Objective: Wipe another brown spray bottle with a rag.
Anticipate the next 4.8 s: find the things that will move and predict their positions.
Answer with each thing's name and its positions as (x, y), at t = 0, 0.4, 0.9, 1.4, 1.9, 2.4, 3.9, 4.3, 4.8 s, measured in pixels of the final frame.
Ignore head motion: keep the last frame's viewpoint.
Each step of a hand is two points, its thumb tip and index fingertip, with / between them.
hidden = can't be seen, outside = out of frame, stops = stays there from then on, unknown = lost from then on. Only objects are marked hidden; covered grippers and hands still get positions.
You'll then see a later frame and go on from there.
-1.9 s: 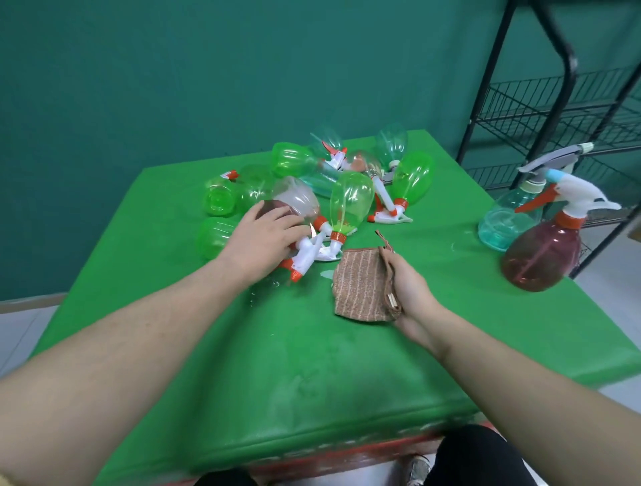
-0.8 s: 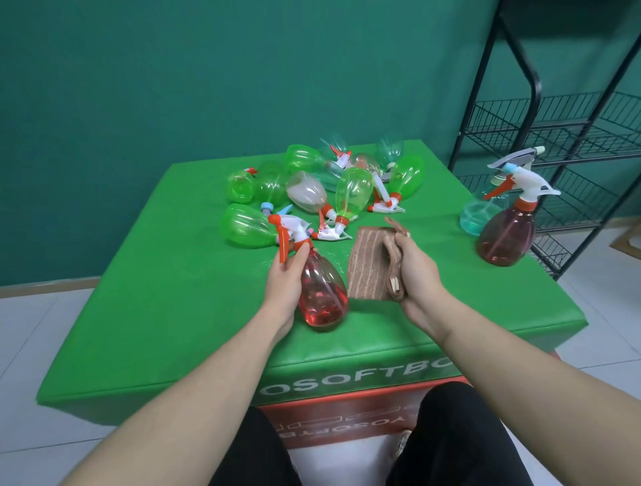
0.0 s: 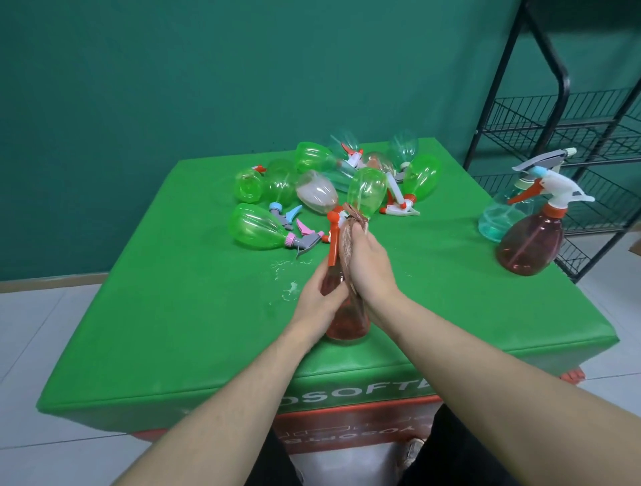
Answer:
brown spray bottle with white and orange trigger: (344, 304) (353, 300) (371, 283) (355, 276) (342, 284) (348, 284) (361, 292) (361, 294) (360, 298)
brown striped rag: (350, 251) (358, 248) (397, 244) (415, 255) (410, 247) (401, 255) (405, 282) (396, 271) (386, 277)
left hand: (352, 283)/(346, 260) (363, 272)/(361, 244) (391, 269)/(383, 244) (374, 270)/(358, 240) (362, 294)/(349, 260) (368, 294)/(356, 260) (380, 307)/(371, 266) stops
right hand: (357, 223)/(340, 229) (371, 226)/(349, 228) (396, 212)/(376, 224) (444, 229)/(414, 229) (411, 214)/(394, 238) (387, 241)/(385, 260) (418, 313)/(401, 295) (415, 290)/(399, 273) (378, 268)/(389, 280)

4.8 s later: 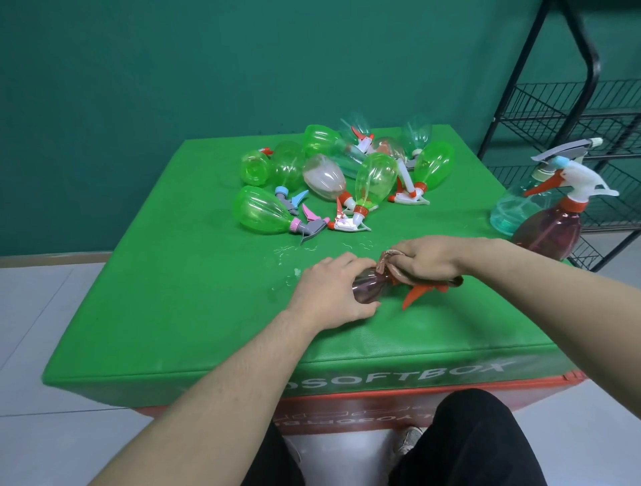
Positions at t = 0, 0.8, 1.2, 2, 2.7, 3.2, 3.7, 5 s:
brown spray bottle with white and orange trigger: (365, 287) (365, 276) (368, 277) (341, 262) (330, 264) (334, 269) (351, 289) (344, 299)
brown striped rag: (393, 267) (415, 265) (421, 266) (415, 283) (357, 256) (387, 259) (373, 252) (348, 267)
left hand: (384, 298)/(376, 255) (384, 290)/(374, 254) (385, 287)/(366, 249) (365, 260)/(341, 237) (359, 284)/(335, 243) (352, 271)/(328, 252) (370, 292)/(356, 261) (345, 265)/(348, 260)
right hand: (385, 257)/(395, 270) (405, 297)/(403, 277) (389, 287)/(389, 272) (420, 262)/(406, 274) (367, 234)/(346, 238) (396, 240)/(376, 249) (378, 230)/(360, 237) (352, 255)/(341, 248)

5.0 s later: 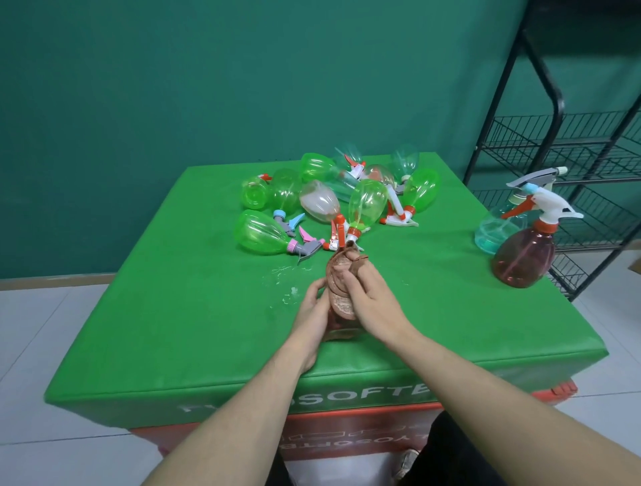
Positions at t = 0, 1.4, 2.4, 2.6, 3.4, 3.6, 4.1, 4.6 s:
brown spray bottle with white and orange trigger: (339, 316) (340, 312) (332, 311) (325, 306) (336, 301) (330, 303) (325, 299) (328, 304)
brown striped rag: (342, 285) (350, 298) (341, 287) (336, 309) (349, 289) (344, 303) (342, 313) (342, 288)
left hand: (338, 283)/(341, 278) (335, 292)/(344, 276) (340, 295)/(330, 273) (328, 287)/(324, 274) (343, 303)/(332, 279) (338, 294)/(332, 278) (338, 294)/(328, 278) (331, 296)/(328, 278)
right hand: (345, 273)/(335, 267) (357, 293)/(350, 267) (346, 274)/(338, 257) (342, 303)/(336, 271) (350, 265)/(344, 250) (348, 287)/(343, 263) (338, 311)/(335, 279) (338, 266)/(334, 249)

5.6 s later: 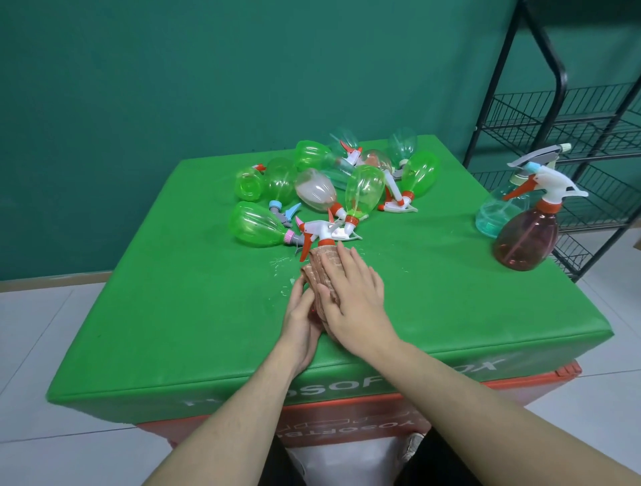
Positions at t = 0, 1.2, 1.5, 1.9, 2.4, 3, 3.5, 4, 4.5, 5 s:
brown spray bottle with white and orange trigger: (320, 301) (324, 302) (327, 299) (326, 300) (319, 288) (324, 295) (314, 287) (311, 295) (309, 298) (310, 280)
brown striped rag: (324, 282) (336, 294) (337, 282) (338, 299) (334, 303) (335, 279) (323, 299) (312, 280) (314, 286) (315, 300)
left hand: (324, 288)/(324, 270) (328, 285)/(327, 272) (326, 286)/(325, 271) (319, 282)/(325, 268) (326, 287)/(323, 272) (332, 286)/(327, 272) (314, 273)/(327, 277) (310, 283)/(331, 279) (304, 280)/(330, 276) (303, 268)/(319, 277)
right hand: (324, 284)/(321, 249) (335, 292)/(336, 259) (336, 256)/(330, 237) (342, 288)/(339, 258) (333, 296)/(332, 264) (334, 256)/(325, 240) (328, 309)/(319, 274) (317, 282)/(311, 255) (319, 278)/(314, 252) (323, 312)/(316, 276)

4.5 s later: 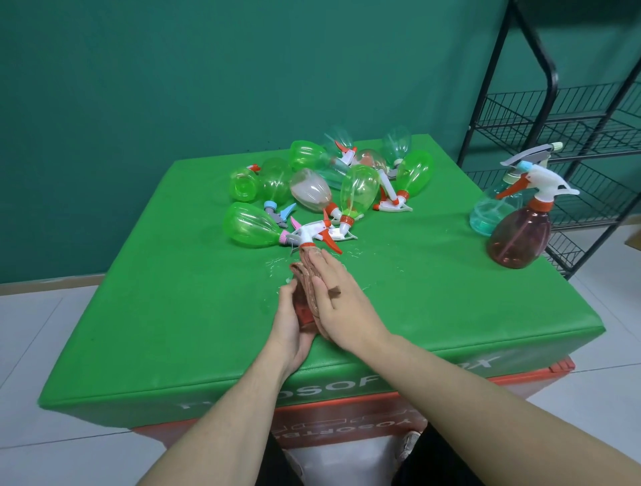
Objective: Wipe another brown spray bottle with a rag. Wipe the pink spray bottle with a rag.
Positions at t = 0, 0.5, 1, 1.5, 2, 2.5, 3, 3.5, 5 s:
brown spray bottle with white and orange trigger: (304, 299) (305, 280) (313, 291) (323, 269) (336, 257) (340, 253) (408, 253) (520, 270) (537, 282)
brown striped rag: (309, 286) (310, 300) (319, 268) (350, 281) (369, 273) (374, 308) (488, 297) (607, 327) (376, 285)
left hand: (299, 280)/(325, 276) (299, 269)/(314, 277) (312, 271)/(338, 272) (338, 261)/(339, 256) (339, 245)/(352, 253) (370, 273)/(339, 248) (444, 271)/(408, 240) (576, 297)/(527, 255) (324, 269)/(326, 252)
right hand: (315, 278)/(309, 252) (318, 312)/(311, 276) (325, 259)/(322, 231) (356, 255)/(341, 242) (384, 253)/(346, 255) (384, 264)/(365, 280) (508, 256)/(483, 271) (622, 310)/(619, 311) (378, 265)/(375, 269)

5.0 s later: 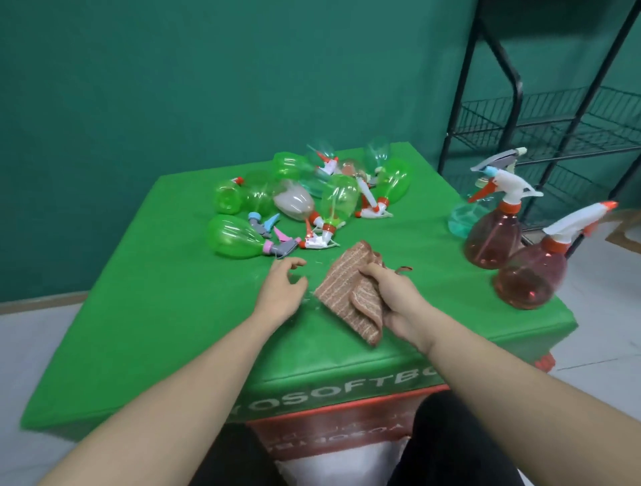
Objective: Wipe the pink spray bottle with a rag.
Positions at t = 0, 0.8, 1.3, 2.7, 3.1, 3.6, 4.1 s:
brown striped rag: (354, 292) (312, 268) (318, 290) (267, 291) (265, 290) (284, 272) (282, 294)
green spray bottle with pink and grey trigger: (241, 238) (242, 243) (233, 274) (224, 307) (228, 310) (232, 303) (230, 293)
left hand: (304, 277)/(306, 261) (232, 254)/(243, 219) (241, 291)/(232, 248) (240, 322)/(236, 277) (244, 323)/(238, 277) (247, 317)/(237, 273) (243, 306)/(227, 266)
right hand: (354, 272)/(353, 276) (312, 254)/(314, 258) (314, 274)/(318, 277) (283, 261)/(252, 268) (279, 262)/(250, 270) (297, 253)/(271, 251) (295, 263)/(276, 271)

